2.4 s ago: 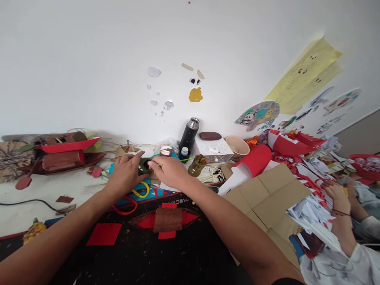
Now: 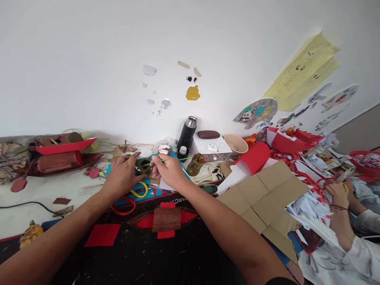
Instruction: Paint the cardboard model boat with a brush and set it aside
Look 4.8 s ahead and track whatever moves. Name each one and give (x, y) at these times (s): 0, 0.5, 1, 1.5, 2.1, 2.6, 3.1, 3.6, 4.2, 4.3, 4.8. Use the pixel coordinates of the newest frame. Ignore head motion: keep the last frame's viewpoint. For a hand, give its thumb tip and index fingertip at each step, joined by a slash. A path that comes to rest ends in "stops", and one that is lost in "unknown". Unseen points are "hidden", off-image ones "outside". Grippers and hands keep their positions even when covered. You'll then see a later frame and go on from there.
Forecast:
thin green paintbrush: (158, 161) (160, 160) (164, 161) (160, 166) (157, 170) (155, 165) (162, 164) (162, 164) (163, 162) stops
right hand: (150, 155)/(151, 166) (164, 146)/(161, 160) (165, 150)/(162, 163) (155, 166)/(152, 172) (153, 170)/(147, 171) (151, 164)/(148, 168) (157, 159)/(154, 166) (162, 157)/(158, 165) (166, 152)/(161, 161) stops

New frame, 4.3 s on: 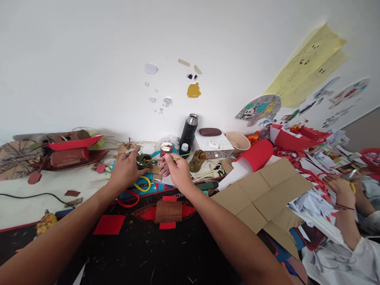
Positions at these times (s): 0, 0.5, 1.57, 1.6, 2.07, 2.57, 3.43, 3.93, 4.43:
brown and red cardboard model boat: (167, 211) (167, 211) (167, 211) (167, 211) (167, 211) (167, 211) (167, 211) (168, 210) (150, 190)
thin green paintbrush: (164, 159) (166, 158) (166, 158) (166, 157) (166, 158) (166, 160) (191, 195) (201, 212) (201, 207)
right hand: (164, 151)/(160, 160) (165, 149)/(161, 158) (169, 146)/(163, 156) (169, 146)/(163, 156) (173, 146)/(165, 157) (178, 145)/(167, 157) (216, 175)/(209, 190) (222, 194)/(217, 206) (229, 196)/(217, 204)

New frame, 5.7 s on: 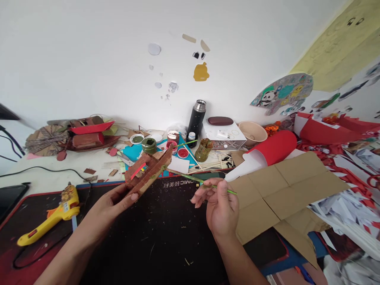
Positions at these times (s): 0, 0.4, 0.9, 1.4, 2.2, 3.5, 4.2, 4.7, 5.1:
thin green paintbrush: (198, 180) (189, 188) (195, 182) (202, 176) (206, 169) (207, 169) (206, 175) stops
left hand: (141, 188)/(143, 183) (141, 188)/(143, 182) (141, 188)/(144, 183) (141, 190)/(144, 186) (141, 192)/(143, 188) stops
right hand: (222, 180)/(205, 184) (212, 184)/(195, 192) (220, 177)/(202, 186) (226, 171)/(209, 178) (229, 166)/(215, 172) (233, 165)/(217, 171) (232, 171)/(215, 176) (230, 169)/(214, 176) (228, 171)/(213, 178)

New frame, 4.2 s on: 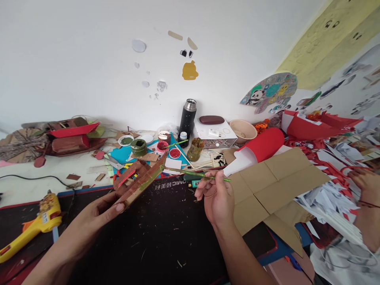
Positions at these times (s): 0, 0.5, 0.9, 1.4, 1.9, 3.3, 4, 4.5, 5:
thin green paintbrush: (196, 175) (193, 174) (194, 176) (197, 173) (186, 182) (188, 182) (185, 181) (188, 180) (182, 185)
right hand: (221, 170)/(206, 176) (219, 168)/(204, 175) (218, 170)/(204, 178) (219, 169)/(206, 176) (211, 173)/(198, 183) (211, 173)/(198, 181) (210, 174)/(197, 181) (211, 173)/(198, 181) (204, 177)/(191, 186)

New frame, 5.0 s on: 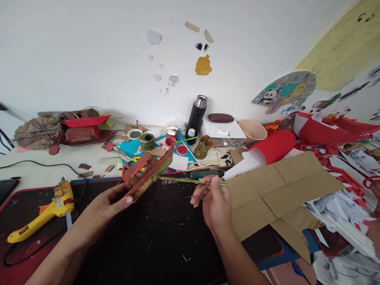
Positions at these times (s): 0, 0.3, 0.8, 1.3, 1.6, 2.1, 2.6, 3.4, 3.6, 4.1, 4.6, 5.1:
thin green paintbrush: (191, 181) (190, 181) (195, 179) (190, 182) (188, 183) (189, 183) (180, 189) (181, 189) (189, 183) (192, 180) (181, 188) (181, 189)
right hand: (215, 175)/(200, 183) (215, 175)/(200, 183) (219, 173)/(204, 181) (214, 176)/(199, 184) (211, 177)/(196, 185) (211, 178)/(196, 185) (206, 180)/(191, 189) (206, 179)/(192, 189) (212, 177)/(198, 185) (215, 174)/(201, 182) (205, 180)/(191, 190) (205, 180)/(191, 190)

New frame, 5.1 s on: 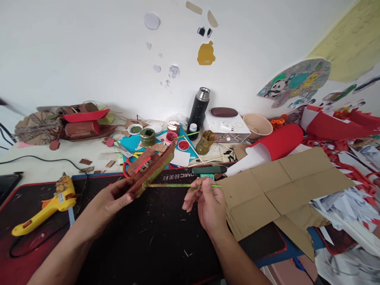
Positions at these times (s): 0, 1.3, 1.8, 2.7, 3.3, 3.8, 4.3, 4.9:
brown and red cardboard model boat: (149, 167) (147, 167) (147, 167) (148, 166) (144, 172) (148, 174) (149, 171) (142, 174)
thin green paintbrush: (182, 185) (186, 183) (177, 191) (183, 185) (189, 186) (192, 187) (191, 187) (185, 191)
left hand: (137, 191)/(144, 181) (136, 191)/(142, 182) (135, 190)/(140, 181) (136, 190)/(142, 181) (142, 189)/(133, 176) (127, 182)/(127, 165) (138, 174)/(147, 161) (131, 165)/(135, 156)
right hand: (207, 176)/(192, 186) (208, 176)/(194, 185) (203, 179)/(189, 190) (206, 177)/(192, 186) (216, 176)/(199, 186) (218, 177)/(201, 186) (218, 177)/(200, 187) (213, 179)/(196, 189)

